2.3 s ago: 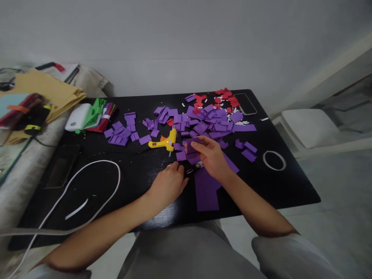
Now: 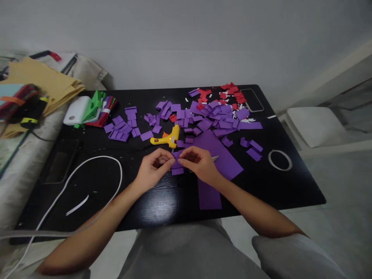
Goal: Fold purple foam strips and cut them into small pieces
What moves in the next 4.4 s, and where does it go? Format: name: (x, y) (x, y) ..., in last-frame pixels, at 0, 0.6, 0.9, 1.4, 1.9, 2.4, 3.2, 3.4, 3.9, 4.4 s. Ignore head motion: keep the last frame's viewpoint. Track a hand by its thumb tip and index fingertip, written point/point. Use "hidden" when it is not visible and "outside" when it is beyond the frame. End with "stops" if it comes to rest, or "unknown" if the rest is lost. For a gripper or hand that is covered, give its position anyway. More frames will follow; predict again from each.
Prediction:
left hand: (176, 161)/(172, 160) (173, 156)/(171, 154) (175, 163)/(175, 155) (176, 160)/(174, 158) (174, 157)/(167, 155) (175, 161)/(178, 151) (179, 163)/(176, 159) (179, 161)/(176, 163) (175, 157)/(172, 161) (177, 163)/(176, 154)
right hand: (178, 161)/(180, 158) (177, 171)/(175, 164) (178, 161)/(183, 157) (178, 160)/(177, 157) (177, 161)/(184, 151) (179, 160)/(182, 149) (177, 160)/(179, 155) (177, 160)/(180, 155) (179, 158)/(180, 155) (180, 157)/(177, 155)

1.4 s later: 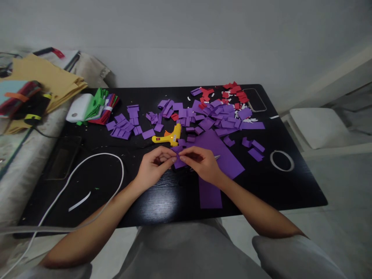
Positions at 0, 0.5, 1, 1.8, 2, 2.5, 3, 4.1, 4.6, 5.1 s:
left hand: (178, 159)/(176, 156) (176, 155)/(169, 153) (177, 160)/(180, 150) (180, 162)/(178, 158) (180, 160)/(178, 161) (177, 155)/(174, 159) (179, 161)/(177, 153) (178, 158)/(174, 159) stops
right hand: (180, 158)/(179, 156) (179, 160)/(186, 149) (180, 159)/(184, 148) (179, 159)/(180, 154) (179, 158)/(181, 154) (180, 157)/(181, 154) (182, 155)/(179, 154) stops

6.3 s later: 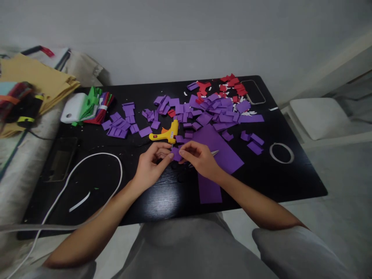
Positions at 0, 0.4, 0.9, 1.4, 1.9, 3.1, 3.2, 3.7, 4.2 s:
black-handled scissors: (202, 158) (202, 158) (196, 164) (160, 163) (159, 153) (162, 157) (163, 157) (164, 155) (165, 155)
folded purple foam piece: (177, 153) (184, 144) (194, 132) (200, 130) (191, 137) (188, 140) stops
left hand: (175, 156)/(171, 147) (173, 157)/(173, 155) (184, 173)/(182, 170) (151, 177)/(147, 171) (157, 174)/(149, 160) (159, 167)/(150, 159) (159, 166)/(151, 158) (158, 164)/(153, 158) (155, 164)/(152, 160)
right hand: (176, 153)/(180, 154) (183, 147)/(187, 141) (198, 134)/(202, 129) (200, 133)/(207, 125) (193, 139)/(193, 132) (191, 139)/(190, 136) (191, 139)/(190, 136) (190, 140)/(189, 138) (189, 140)/(188, 140)

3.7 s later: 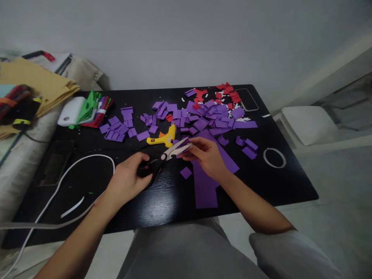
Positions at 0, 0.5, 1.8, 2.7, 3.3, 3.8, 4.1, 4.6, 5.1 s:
left hand: (155, 168)/(150, 162) (152, 168)/(149, 164) (159, 171)/(148, 167) (163, 173)/(152, 168) (164, 173)/(154, 167) (163, 173)/(154, 168) (162, 172)/(154, 167) (158, 171)/(153, 167) (157, 171)/(153, 168)
right hand: (187, 145)/(186, 143) (186, 145)/(185, 144) (188, 144)/(189, 139) (191, 143)/(191, 136) (188, 145)/(190, 139) stops

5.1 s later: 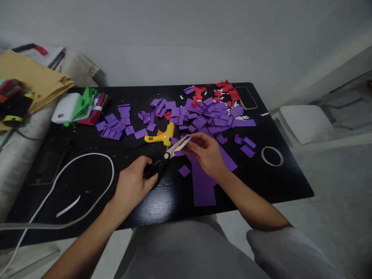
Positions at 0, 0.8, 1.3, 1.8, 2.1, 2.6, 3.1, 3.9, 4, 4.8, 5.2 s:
black-handled scissors: (165, 158) (168, 176) (176, 177) stops
folded purple foam piece: (185, 143) (188, 139) (178, 149) (174, 153) (172, 153) (172, 150) (167, 150) (169, 158) stops
left hand: (155, 169)/(151, 167) (154, 182)/(155, 178) (163, 164)/(167, 165) (173, 155)/(172, 148) (171, 152)/(169, 150) (170, 152)/(170, 145) (166, 149)/(161, 147) (170, 151)/(165, 147) (170, 152)/(164, 146) (171, 155)/(166, 150) (171, 156)/(170, 154)
right hand: (187, 142)/(189, 138) (192, 137)/(193, 131) (182, 151)/(183, 147) (179, 155)/(173, 149) (178, 159)/(171, 150) (172, 160)/(173, 145) (171, 163)/(174, 152) (171, 158)/(174, 155) (171, 157)/(175, 151) stops

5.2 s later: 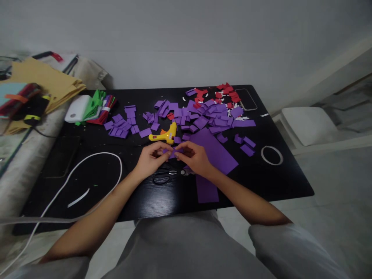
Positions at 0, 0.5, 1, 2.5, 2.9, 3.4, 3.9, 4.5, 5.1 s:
folded purple foam piece: (173, 153) (173, 155) (172, 155) (114, 128) (117, 129) (120, 131) stops
yellow hot glue gun: (166, 136) (166, 136) (166, 136) (166, 136) (166, 136) (166, 136) (168, 135) (144, 133) (158, 142)
small ridged purple foam piece: (135, 129) (135, 129) (135, 129) (135, 129) (136, 129) (161, 152) (166, 156) stops
flat purple foam piece: hidden hidden hidden (174, 158) (174, 158) (175, 161) (177, 151) (180, 145) (177, 148)
left hand: (173, 153)/(172, 151) (173, 154)/(173, 151) (172, 156)/(173, 154) (134, 129)/(129, 121) (138, 130)/(134, 127) (163, 159)/(166, 149) (160, 140)/(165, 130) (148, 140)/(151, 137) (161, 150)/(160, 148)
right hand: (174, 155)/(175, 150) (174, 155)/(176, 150) (173, 157)/(175, 152) (181, 148)/(179, 146) (180, 157)/(177, 151) (178, 161)/(177, 158) (179, 152)/(183, 147) (182, 147)/(183, 144) (179, 146)/(178, 146)

